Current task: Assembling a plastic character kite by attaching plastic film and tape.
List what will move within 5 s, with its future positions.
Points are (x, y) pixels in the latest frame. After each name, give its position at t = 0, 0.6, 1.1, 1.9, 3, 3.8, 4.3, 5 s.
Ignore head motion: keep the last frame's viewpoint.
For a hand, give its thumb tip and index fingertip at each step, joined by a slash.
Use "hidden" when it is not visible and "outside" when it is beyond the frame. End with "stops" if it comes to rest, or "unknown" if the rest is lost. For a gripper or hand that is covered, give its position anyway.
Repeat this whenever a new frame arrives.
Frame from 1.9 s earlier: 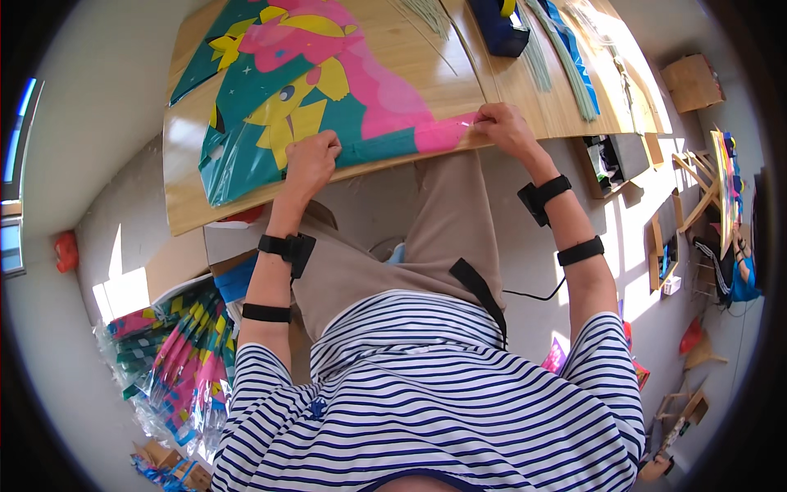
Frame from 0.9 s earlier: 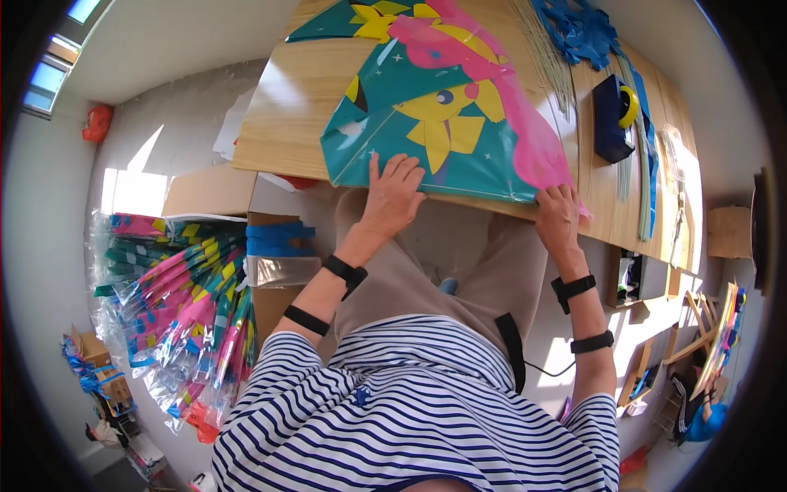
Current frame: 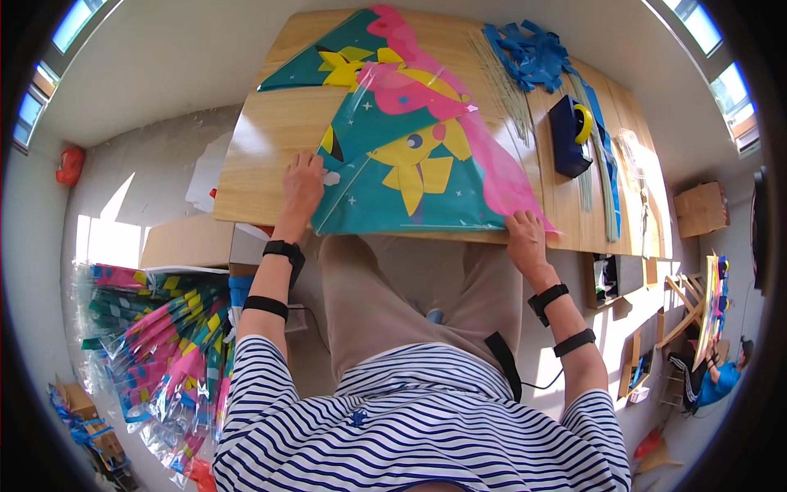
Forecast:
teal and pink Pikachu kite: (418, 157) (423, 149) (443, 122) (363, 149) (374, 148) (381, 143) stops
left hand: (322, 171)/(320, 166) (309, 185)/(309, 167) (360, 201)/(345, 173) (263, 46)/(257, 49) (350, 183)/(345, 150) (449, 142)/(459, 121) (452, 154)/(464, 130) (426, 175)/(433, 146)
right hand: (514, 232)/(509, 226) (536, 215)/(534, 209) (574, 206)/(574, 201) (544, 138)/(545, 138) (491, 195)/(505, 170) (466, 180)/(486, 150) (515, 220)/(529, 194) (525, 191)/(529, 193)

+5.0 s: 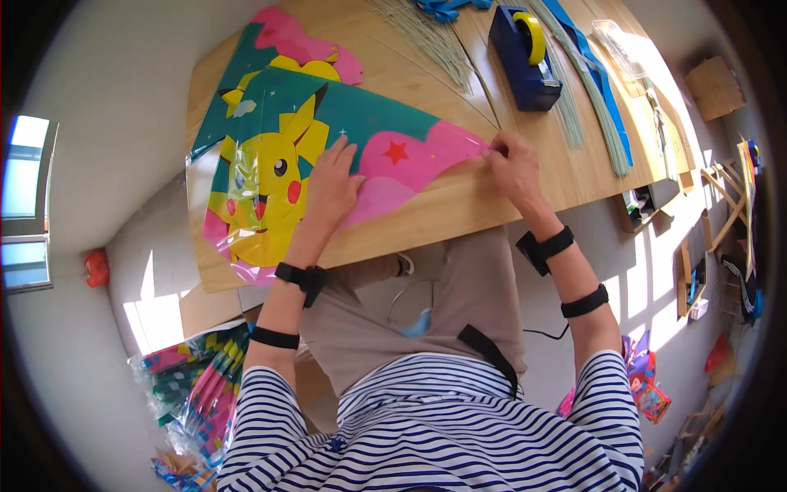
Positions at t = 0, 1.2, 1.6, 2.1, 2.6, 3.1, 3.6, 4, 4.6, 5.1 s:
blue plastic ribbon: hidden hidden hidden hidden (260, 316) (235, 325) (256, 327) (406, 317) (426, 308) (381, 297)
left hand: (364, 179)/(356, 146) (256, 248)/(237, 234) (255, 366)/(246, 365) (272, 344)/(265, 341) (265, 318)/(259, 320) (230, 336)/(233, 338) (252, 339)/(256, 340) (372, 346)/(373, 342) (354, 318)/(347, 311) (337, 284)/(334, 279)
right hand: (487, 150)/(494, 151) (496, 156)/(500, 152) (481, 201)/(487, 200) (458, 226)/(464, 225) (472, 243)/(481, 244) (442, 243)/(450, 243) (288, 352)/(252, 327) (441, 307)/(441, 304) (493, 313)/(488, 272) (406, 285)/(409, 292)

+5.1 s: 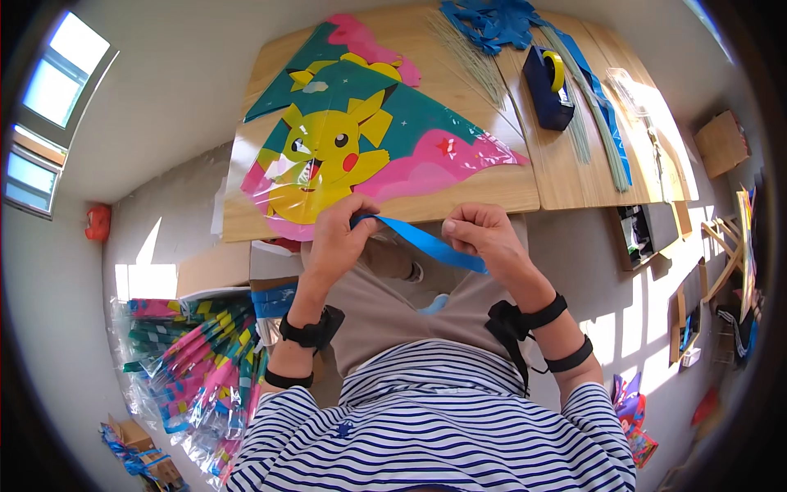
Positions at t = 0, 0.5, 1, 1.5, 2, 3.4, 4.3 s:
blue plastic ribbon: (418, 239) (432, 240) (411, 216) (407, 219) (418, 195) (340, 189) (357, 174)
blue plastic ribbon: hidden hidden hidden hidden (453, 242) (551, 236) (466, 37)
left hand: (378, 225)/(376, 220) (405, 230)/(404, 222) (410, 230)/(420, 220) (422, 213)/(412, 214) (415, 200)/(414, 201) (206, 188)/(207, 193) (272, 147)/(270, 147)
right hand: (446, 225)/(445, 234) (424, 231)/(421, 245) (423, 236)/(423, 245) (425, 231)/(427, 234) (444, 215)/(437, 228) (555, 242)/(559, 247) outside

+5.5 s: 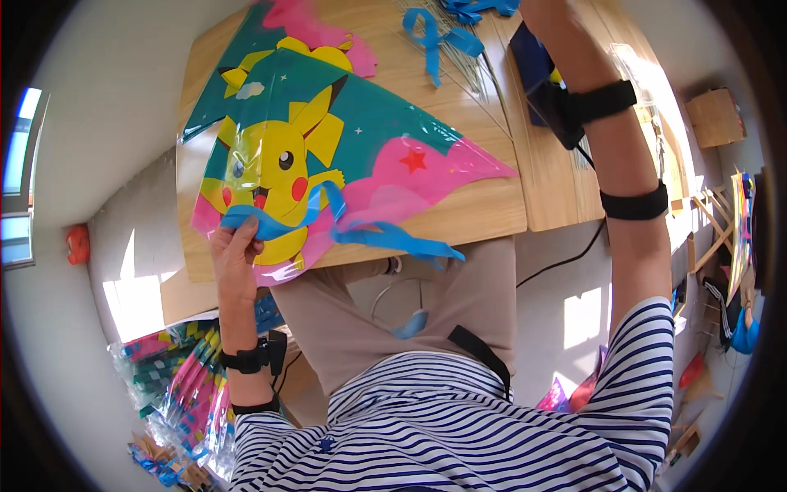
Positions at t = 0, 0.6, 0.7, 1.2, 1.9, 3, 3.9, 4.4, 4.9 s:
teal and pink Pikachu kite: (307, 160) (307, 160) (307, 160) (307, 160) (307, 160) (311, 173) (302, 185) (304, 187) (303, 179)
blue plastic ribbon: (330, 203) (332, 217) (359, 172) (363, 190) (358, 191) (325, 43) (354, 47) (459, 63) (448, 61)
blue plastic ribbon: hidden (367, 134) (421, 86) (499, 78) (481, 68) stops
left hand: (250, 219)/(250, 216) (283, 211)/(282, 214) (270, 231)/(269, 234) (282, 240)/(282, 242) (319, 201)/(317, 203) (335, 234)/(314, 196) (317, 256)/(299, 213) (313, 255)/(299, 213) (275, 264)/(249, 240)
right hand: outside (394, 61)/(389, 66) outside outside (374, 188)/(354, 151) outside (350, 88)/(338, 78) (500, 26)/(513, 12) (490, 229)/(491, 223)

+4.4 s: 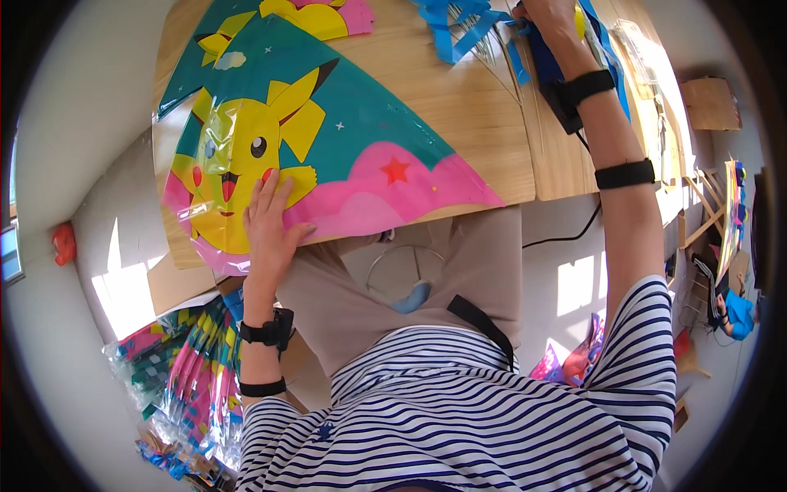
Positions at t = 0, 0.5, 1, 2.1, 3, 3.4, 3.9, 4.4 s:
teal and pink Pikachu kite: (295, 150) (297, 151) (275, 164) (211, 73) (138, 222) (266, 99) (293, 113) (292, 112)
left hand: (307, 224)/(291, 180) (266, 235)/(238, 212) (227, 242)/(224, 242) unknown
right hand: outside (497, 199)/(499, 194) (515, 201)/(516, 199) (445, 223)/(467, 185) (336, 217)/(322, 214) (390, 158)/(381, 165) (441, 152)/(437, 158) (455, 203)/(458, 199)

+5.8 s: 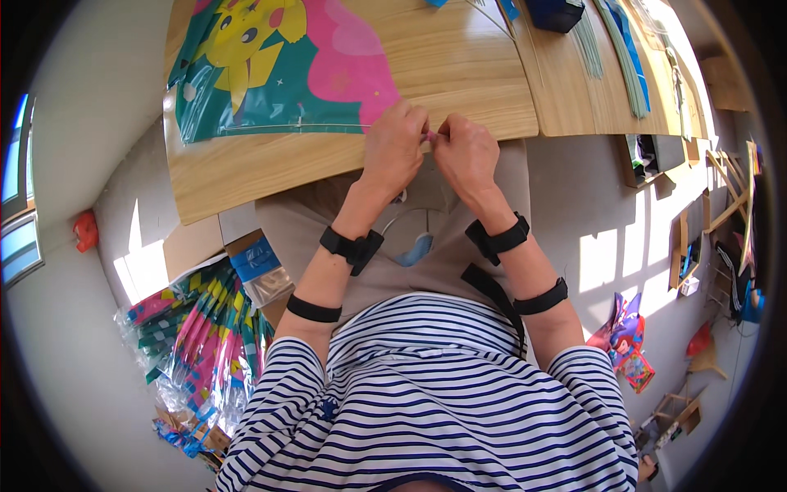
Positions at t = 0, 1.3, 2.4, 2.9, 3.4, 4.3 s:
left hand: (421, 133)/(420, 130) (420, 135)/(420, 132) (405, 131)/(402, 127) (402, 129)/(401, 123) (408, 137)/(403, 130) (395, 128)/(393, 120)
right hand: (438, 135)/(444, 137) (436, 132)/(443, 135) (424, 124)/(428, 122) stops

